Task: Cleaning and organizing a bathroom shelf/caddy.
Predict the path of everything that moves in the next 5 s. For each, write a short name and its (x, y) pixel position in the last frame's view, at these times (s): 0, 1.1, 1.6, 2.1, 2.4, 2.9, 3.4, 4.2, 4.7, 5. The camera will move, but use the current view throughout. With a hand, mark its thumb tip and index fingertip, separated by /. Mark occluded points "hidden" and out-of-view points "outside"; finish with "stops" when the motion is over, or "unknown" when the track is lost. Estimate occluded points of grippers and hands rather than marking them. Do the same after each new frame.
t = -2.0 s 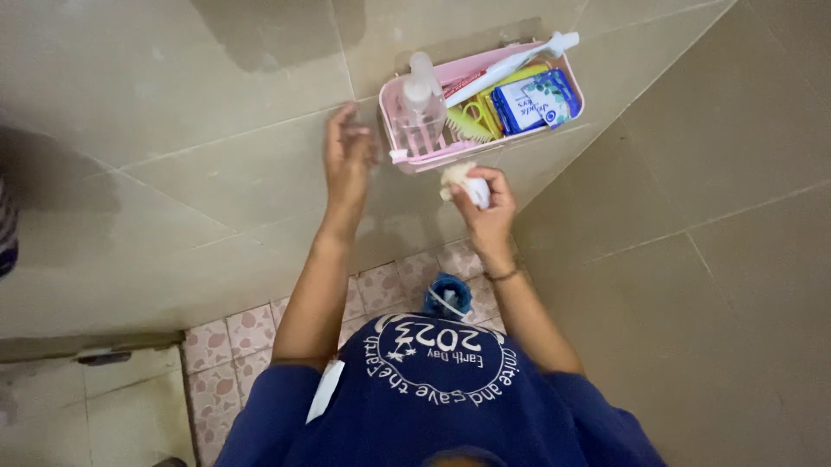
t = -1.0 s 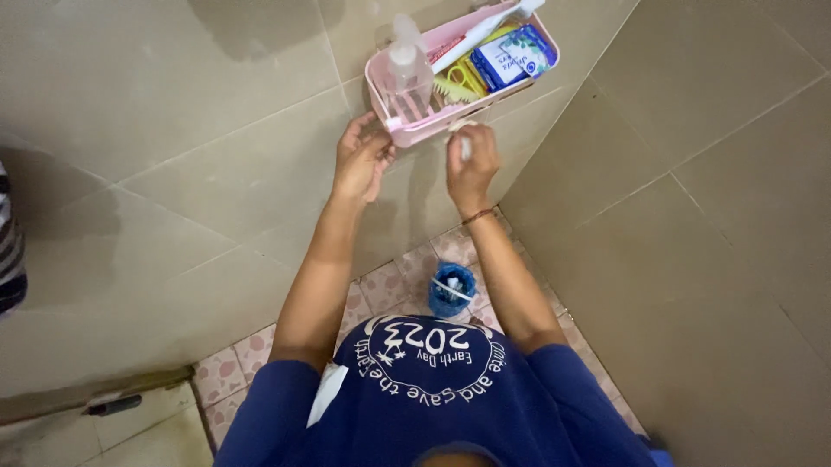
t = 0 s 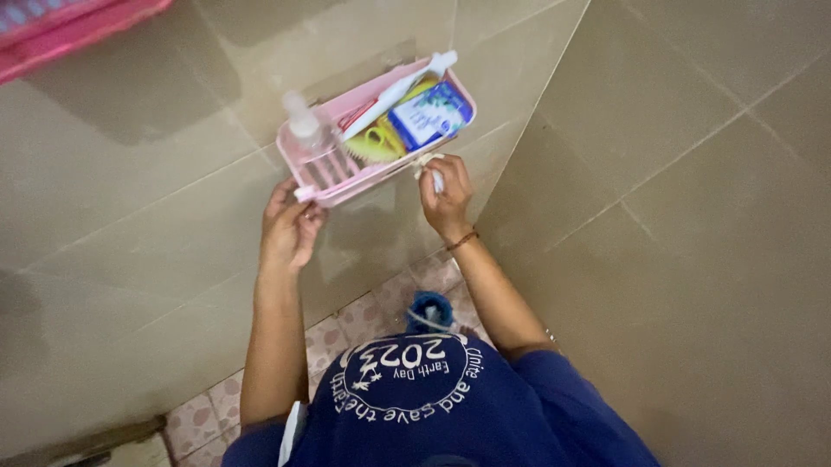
crumpled white tissue: (430, 170) (475, 87) (462, 100) (502, 116) (512, 108) (471, 154) (455, 183) (385, 186) (395, 190) (391, 193)
stack of blue shampoo sachets: (430, 115) (430, 115) (430, 115) (445, 112) (445, 107) (435, 121) stops
pink toothbrush: (318, 195) (318, 195) (318, 195) (318, 195) (318, 195) (318, 195) (318, 195) (364, 168) (353, 183) (349, 184)
left hand: (306, 197)/(304, 177) (436, 150)/(430, 143) (451, 121)/(448, 114) (477, 126)/(469, 90) (462, 123)/(454, 89) (415, 235)/(414, 226) (405, 232)/(364, 183) (389, 196)/(389, 184) (373, 184)/(386, 186) (354, 181)/(380, 210)
right hand: (426, 167)/(428, 164) (472, 86)/(473, 76) (456, 102)/(452, 95) (510, 110)/(500, 113) (518, 109)/(512, 109) (467, 158)/(467, 145) (461, 170)/(454, 165) (395, 192)/(392, 176) (390, 194)/(392, 170) (389, 183)/(378, 177)

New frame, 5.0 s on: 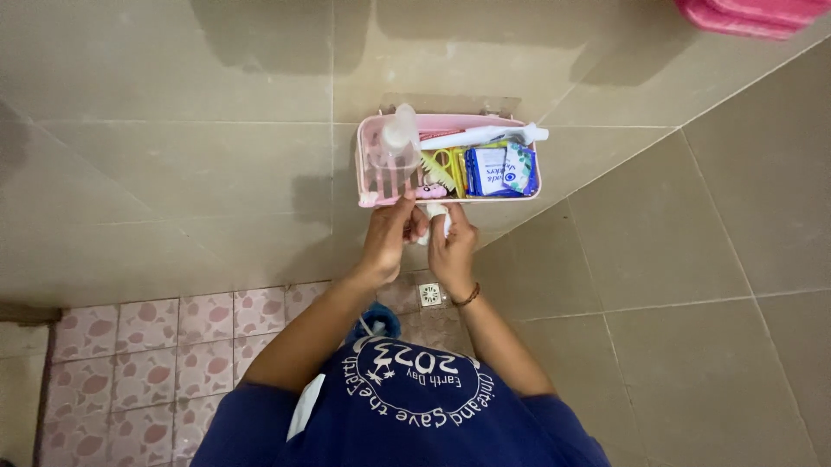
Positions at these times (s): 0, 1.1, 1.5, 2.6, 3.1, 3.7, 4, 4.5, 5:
crumpled white tissue: (435, 219) hidden hidden (492, 221) (490, 217) (497, 218) (510, 219) (471, 222) (505, 218)
pink toothbrush: (405, 197) (400, 185) (408, 195) (378, 193) stops
left hand: (406, 193)/(417, 231) (390, 192)/(420, 203) (389, 192)/(423, 184) (459, 227)/(455, 199) (466, 222)/(470, 204) (452, 212)/(458, 214) (447, 205)/(452, 212) (445, 194)/(455, 203) (447, 190)/(462, 202)
right hand: (437, 209)/(429, 199) (432, 224)/(428, 200) (450, 220)/(450, 198) (496, 225)/(492, 197) (492, 225)/(491, 194) (504, 221)/(506, 206) (510, 220)/(521, 211) (477, 221)/(487, 202) (498, 214)/(509, 207)

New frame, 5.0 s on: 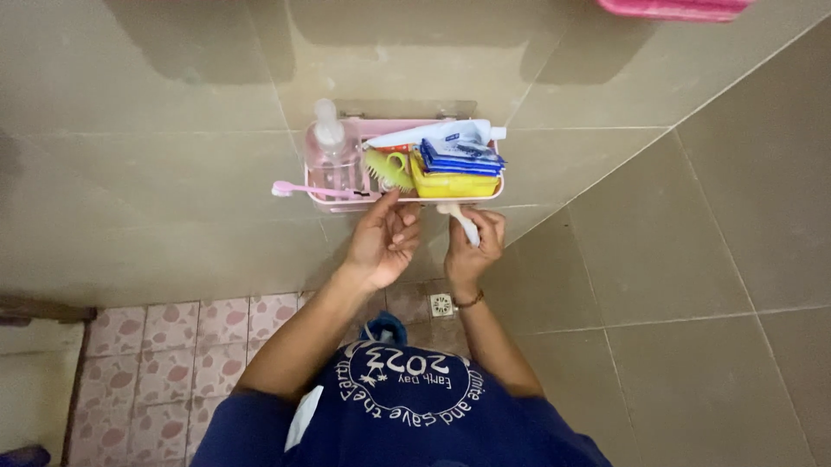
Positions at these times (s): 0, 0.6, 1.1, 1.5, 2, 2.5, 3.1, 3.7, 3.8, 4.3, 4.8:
crumpled white tissue: (461, 219) (439, 233) (459, 227) (478, 220) (477, 222) (490, 214) (471, 214) (443, 221) (446, 221) (450, 221) (484, 256)
pink plastic caddy: (404, 163) (410, 164) (417, 162) (420, 166) (419, 170) (406, 161) (388, 161) (380, 163) (381, 163) (393, 162) (419, 165)
left hand: (391, 190)/(405, 202) (398, 193)/(412, 209) (404, 191)/(420, 206) (406, 196)/(424, 210) (410, 198)/(429, 206) (403, 197)/(417, 205) (394, 197)/(409, 201) (385, 193)/(407, 210) (387, 194)/(406, 216) (398, 191)/(414, 210) (422, 192)/(436, 207)
right hand: (456, 214)/(464, 207) (435, 219)/(422, 215) (455, 215)/(443, 214) (464, 228)/(460, 204) (460, 229)/(459, 209) (475, 222)/(480, 195) (451, 221)/(467, 206) (440, 207)/(439, 201) (443, 207)/(437, 208) (449, 209)/(439, 205) (507, 244)/(487, 241)

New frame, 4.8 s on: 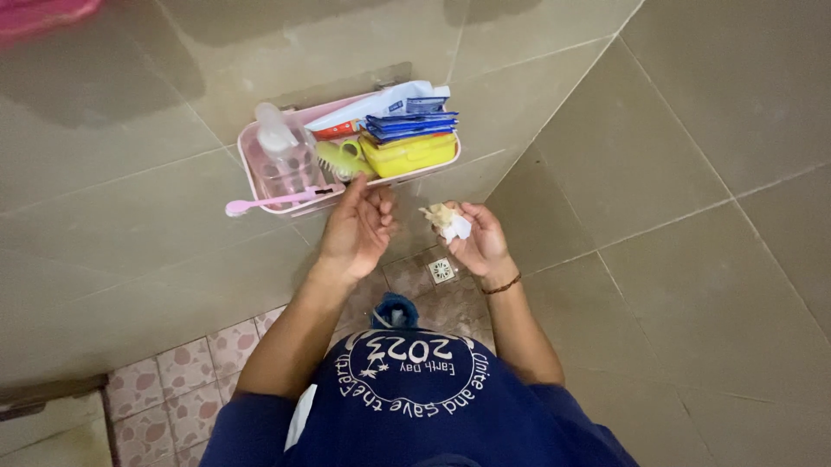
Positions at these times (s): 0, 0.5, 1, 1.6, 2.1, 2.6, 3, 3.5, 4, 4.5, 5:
crumpled white tissue: (447, 222) (451, 214) (448, 201) (408, 184) (406, 187) (438, 189) (437, 206) (429, 201) (421, 197) (411, 191) (428, 168)
pink plastic caddy: (348, 149) (358, 149) (358, 149) (356, 148) (357, 150) (358, 152) (349, 154) (336, 154) (325, 155) stops
left hand: (360, 176)/(378, 188) (363, 175)/(384, 188) (358, 171)/(376, 189) (355, 173)/(378, 187) (355, 173)/(376, 197) (361, 176)/(381, 197) (355, 178)/(377, 193) (345, 176)/(366, 198) (338, 173)/(359, 194) (341, 174)/(360, 197) (339, 172)/(359, 189)
right hand: (466, 205)/(446, 207) (462, 225)/(466, 215) (438, 209)/(443, 204) (408, 182)/(403, 173) (410, 178)/(405, 195) (454, 188)/(438, 183) (451, 200)/(444, 188) (419, 183)/(411, 174) (414, 201)/(403, 171) (415, 206)/(408, 198) (419, 186)/(417, 172)

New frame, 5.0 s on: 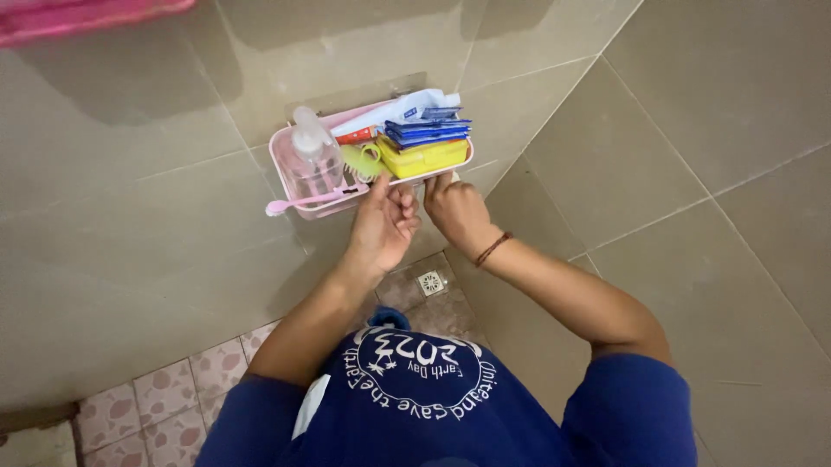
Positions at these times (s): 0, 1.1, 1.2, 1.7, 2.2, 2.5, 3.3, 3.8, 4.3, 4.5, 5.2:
crumpled white tissue: (454, 176) hidden hidden hidden hidden (432, 196) hidden hidden hidden hidden (528, 162)
pink plastic caddy: (371, 154) (369, 163) (376, 165) (398, 164) (399, 162) (394, 161) (411, 158) (405, 147) (409, 153) stops
left hand: (381, 173)/(401, 189) (389, 181)/(408, 187) (393, 182)/(414, 187) (412, 178)/(425, 177) (412, 173)/(424, 171) (406, 173)/(420, 170) (429, 170)/(438, 164) (428, 170)/(441, 166) (435, 176)/(445, 172) (432, 176)/(443, 172) (430, 181)/(441, 171)
right hand: (445, 193)/(445, 180) (445, 167)/(426, 164) (445, 161)/(429, 153) (454, 156)/(449, 137) (438, 151)/(422, 147) (429, 204)/(422, 188) (454, 182)/(433, 171) (449, 158)/(438, 167) (444, 164)/(444, 170) (445, 172)/(441, 176) (496, 173)/(511, 126)

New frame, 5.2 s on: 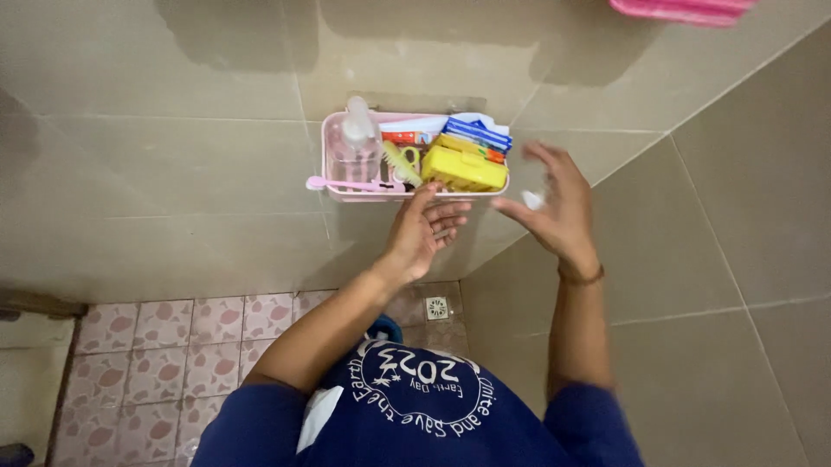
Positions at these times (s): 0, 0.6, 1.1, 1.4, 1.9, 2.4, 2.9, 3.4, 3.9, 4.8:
pink plastic caddy: (414, 157) (421, 156) (438, 153) stops
stack of blue shampoo sachets: (476, 134) (460, 132) (461, 147) (461, 149) (491, 143) (495, 236) (461, 256) (469, 262) (476, 251) (442, 237)
yellow soap box: (464, 167) (456, 166) (467, 171) (469, 171) (499, 177) (491, 260) (470, 276) (479, 277) (484, 270) (456, 255)
single blue shampoo sachet: hidden hidden hidden hidden (464, 162) (464, 162) (473, 177) (469, 240) (466, 239) (431, 226)
white and red toothpaste tube: (428, 128) (428, 128) (428, 128) (428, 128) (428, 128) (428, 128) (428, 128) (428, 128) (454, 138) (452, 106)
left hand: (430, 189)/(446, 183) (448, 203)/(452, 195) (452, 216)/(472, 214) (441, 192)/(457, 174) (425, 175)/(477, 200) (479, 255)/(478, 223) (451, 253)/(450, 240) (445, 244)/(455, 231) (468, 256)/(462, 229) (435, 242)/(429, 217)
right hand: (498, 201)/(526, 158) (472, 189)/(475, 137) (489, 188)/(487, 143) (481, 189)/(486, 155) (524, 195)/(520, 152) (523, 283)/(511, 258) (481, 196)/(490, 179) (490, 257)/(488, 241) (474, 175)/(478, 134) (504, 110)/(499, 102)

